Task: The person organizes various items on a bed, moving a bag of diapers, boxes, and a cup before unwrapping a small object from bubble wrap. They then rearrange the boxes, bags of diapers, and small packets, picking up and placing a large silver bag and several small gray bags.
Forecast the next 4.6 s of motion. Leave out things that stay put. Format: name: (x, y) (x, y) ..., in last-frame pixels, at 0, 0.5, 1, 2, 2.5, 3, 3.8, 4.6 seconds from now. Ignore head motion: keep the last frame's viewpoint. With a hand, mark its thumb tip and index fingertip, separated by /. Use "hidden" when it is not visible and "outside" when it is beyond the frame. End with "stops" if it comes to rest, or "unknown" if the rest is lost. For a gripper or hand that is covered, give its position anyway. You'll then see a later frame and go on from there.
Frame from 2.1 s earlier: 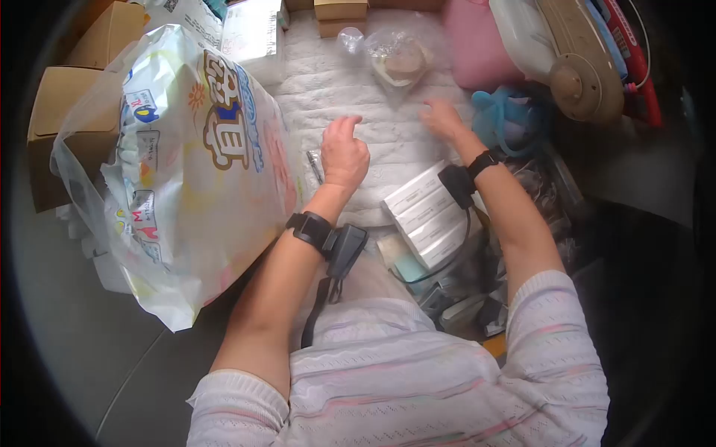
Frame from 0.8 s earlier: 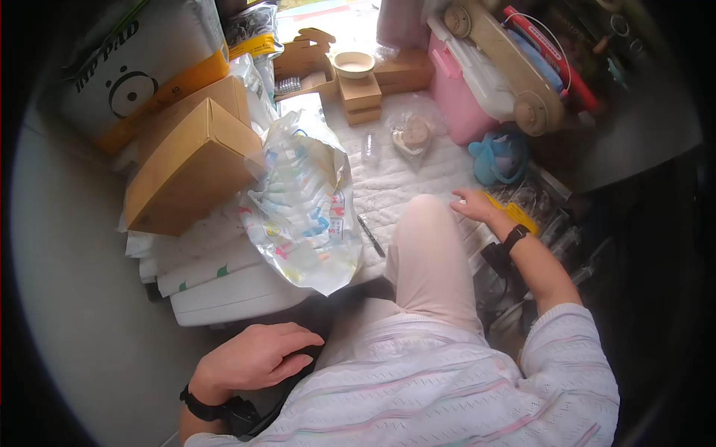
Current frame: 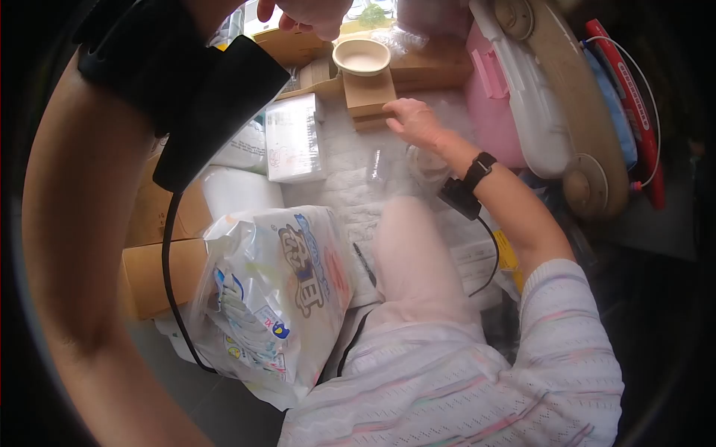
large white printed diaper bag: (274, 296) (274, 296) (274, 296) (274, 296) (274, 296) (270, 295) (232, 341) (647, 333)
stack of beige paper bowls: (361, 58) (361, 58) (361, 58) (364, 68) (364, 142) (365, 300) (421, 355) hidden
left hand: (327, 83)/(342, 68) (102, 366)/(69, 262) unknown
right hand: (391, 120)/(389, 108) (622, 228)/(612, 195) unknown

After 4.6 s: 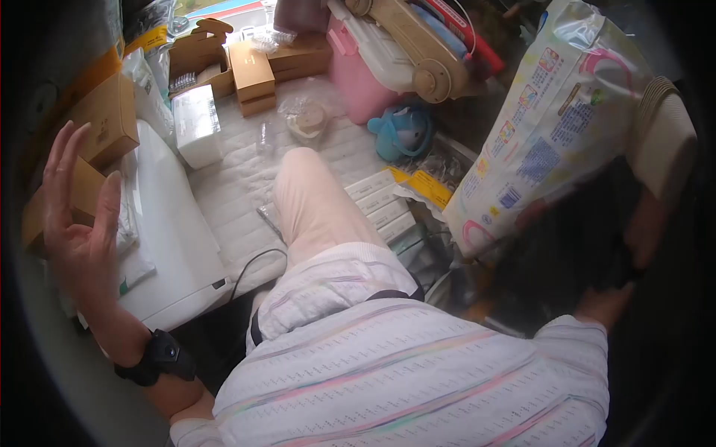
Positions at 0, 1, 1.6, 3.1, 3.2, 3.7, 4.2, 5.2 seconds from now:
large white printed diaper bag: (548, 134) (462, 225) (475, 226) (410, 202) stops
stack of beige paper bowls: (662, 140) (497, 204) (417, 317) hidden hidden hidden hidden (272, 25)
left hand: (100, 178)/(86, 129) (244, 108)/(240, 103) (251, 122)/(250, 115) (246, 133)/(246, 126) (246, 134)/(246, 128) (243, 139)/(243, 134) (244, 140)/(243, 134) (235, 89)/(237, 87)
right hand: (669, 172)/(665, 156) (504, 177)/(497, 184) (401, 291)/(403, 285) (385, 296)/(385, 297) (384, 301)/(383, 300) (438, 344)/(435, 346) (406, 374)/(404, 373) outside/(269, 14)

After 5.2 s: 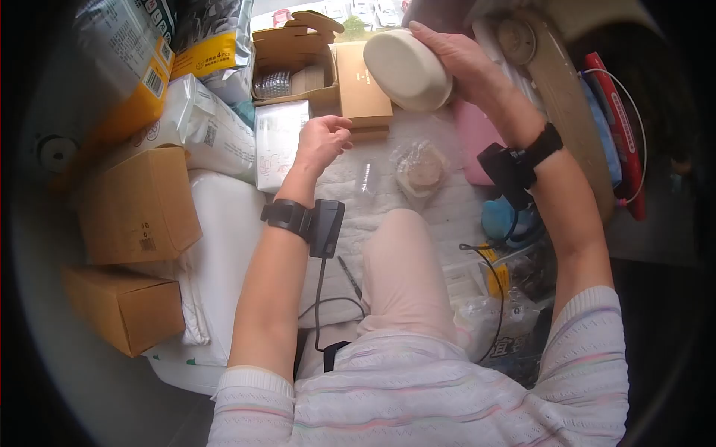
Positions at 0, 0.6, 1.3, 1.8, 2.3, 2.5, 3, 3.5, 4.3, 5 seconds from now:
stack of beige paper bowls: (407, 69) (327, 58) (324, 63) (331, 60) (324, 63) (322, 65) (310, 75) (306, 73) (320, 76) (320, 76)
left hand: (340, 134)/(343, 127) (318, 81)/(313, 75) (310, 79)/(305, 75) (315, 78)/(310, 71) (307, 73)/(303, 65) (301, 77)/(297, 67) (295, 75)/(291, 69) (298, 93)/(304, 65) (313, 93)/(313, 65) (373, 135)/(371, 131)
right hand: (415, 27)/(404, 48) (328, 30)/(329, 39) (321, 42)/(339, 47) (330, 39)/(330, 46) (320, 45)/(326, 53) (312, 49)/(325, 54) (302, 65)/(316, 61) (299, 89)/(309, 87) (356, 76)/(349, 72) (426, 142)/(421, 134)

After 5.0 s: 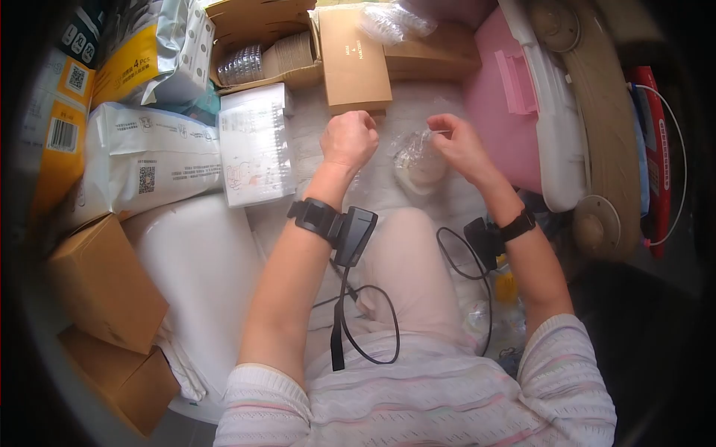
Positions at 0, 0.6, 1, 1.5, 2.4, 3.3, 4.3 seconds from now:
small clear plastic packet: (362, 177) (357, 156) (354, 140) (304, 63) (270, 61) hidden (268, 58)
small clear plastic packet: (384, 25) (384, 25) (384, 25) (384, 25) (384, 25) (290, 25) (295, 48)
left hand: (367, 128)/(364, 122) (374, 173)/(361, 142) (366, 155)/(345, 123) (319, 57)/(289, 37) (266, 53)/(260, 46) (314, 20)/(289, 19) (389, 11)/(395, 0)
right hand: (435, 138)/(428, 126) (445, 149)/(456, 150) (462, 159)/(453, 162) stops

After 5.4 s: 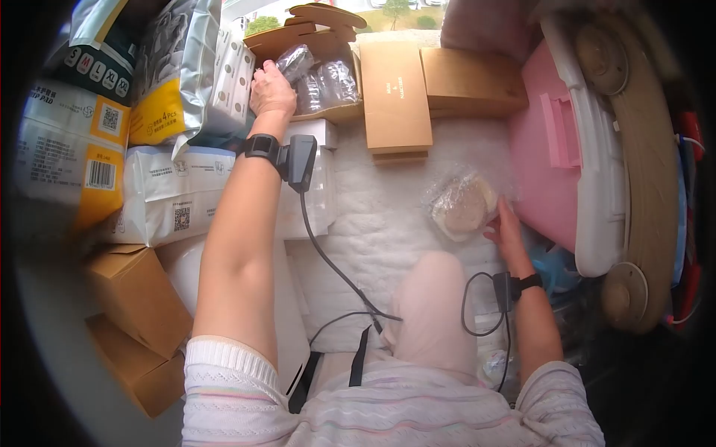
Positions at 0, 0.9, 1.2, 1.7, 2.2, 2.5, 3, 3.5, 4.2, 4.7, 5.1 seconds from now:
bubble-wrapped round bundle: (462, 206) (459, 203) (460, 203) (447, 173) (435, 167) (400, 144) (306, 71) (299, 70) (292, 72) (291, 71) (290, 80)
small clear plastic packet: (293, 64) (292, 64) (292, 66) (289, 71) (266, 82) (266, 82) hidden hidden hidden hidden hidden
left hand: (284, 85)/(272, 67) (284, 68)/(281, 63) (278, 73)/(277, 64) (275, 74)/(277, 66) (389, 149)/(371, 121) (367, 176)/(364, 134) (274, 90)/(253, 62) (301, 100)/(272, 76) (283, 109)/(263, 81) (283, 106)/(267, 79) (279, 85)/(279, 60)
right hand: (503, 197)/(489, 204) (479, 199)/(476, 197) (480, 200)/(475, 196) (468, 176)/(460, 172) (464, 176)/(455, 173) (432, 151)/(426, 131) (338, 81)/(377, 51) (323, 78)/(347, 69) (298, 79)/(327, 60) (299, 73)/(324, 68) (302, 59)/(320, 51)

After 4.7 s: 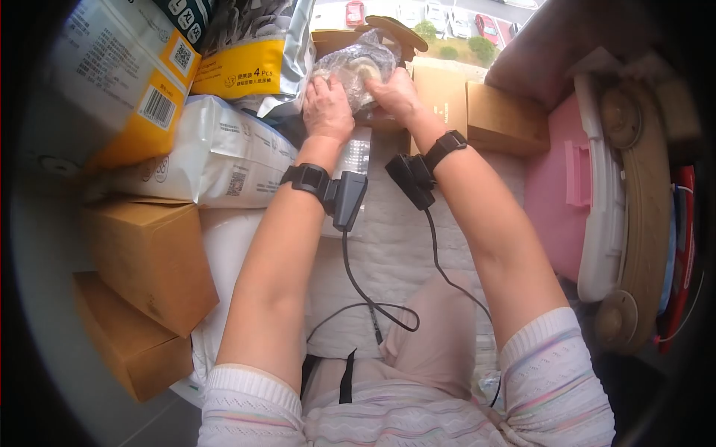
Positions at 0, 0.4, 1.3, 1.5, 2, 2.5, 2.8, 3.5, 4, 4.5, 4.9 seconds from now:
bubble-wrapped round bundle: (356, 74) (366, 81) (357, 68) (353, 65) (348, 69) (347, 65) (361, 71) (360, 75) (346, 86) stops
left hand: (339, 105)/(331, 75) (351, 83)/(354, 60) (358, 84)/(335, 62) (354, 85)/(331, 65) (352, 99)/(343, 64) (351, 92)/(343, 62) (354, 106)/(343, 62) (350, 94)/(342, 60) (381, 218)/(377, 185) (362, 263)/(344, 230) (374, 288)/(370, 259)
right hand: (364, 78)/(383, 80) (387, 66)/(392, 63) (360, 76)/(385, 56) (355, 77)/(376, 52) (343, 55)/(369, 63) (346, 56)/(364, 59) (385, 81)/(399, 59) (373, 95)/(383, 73) (367, 201)/(377, 183) (355, 221)/(377, 196) outside/(504, 408)

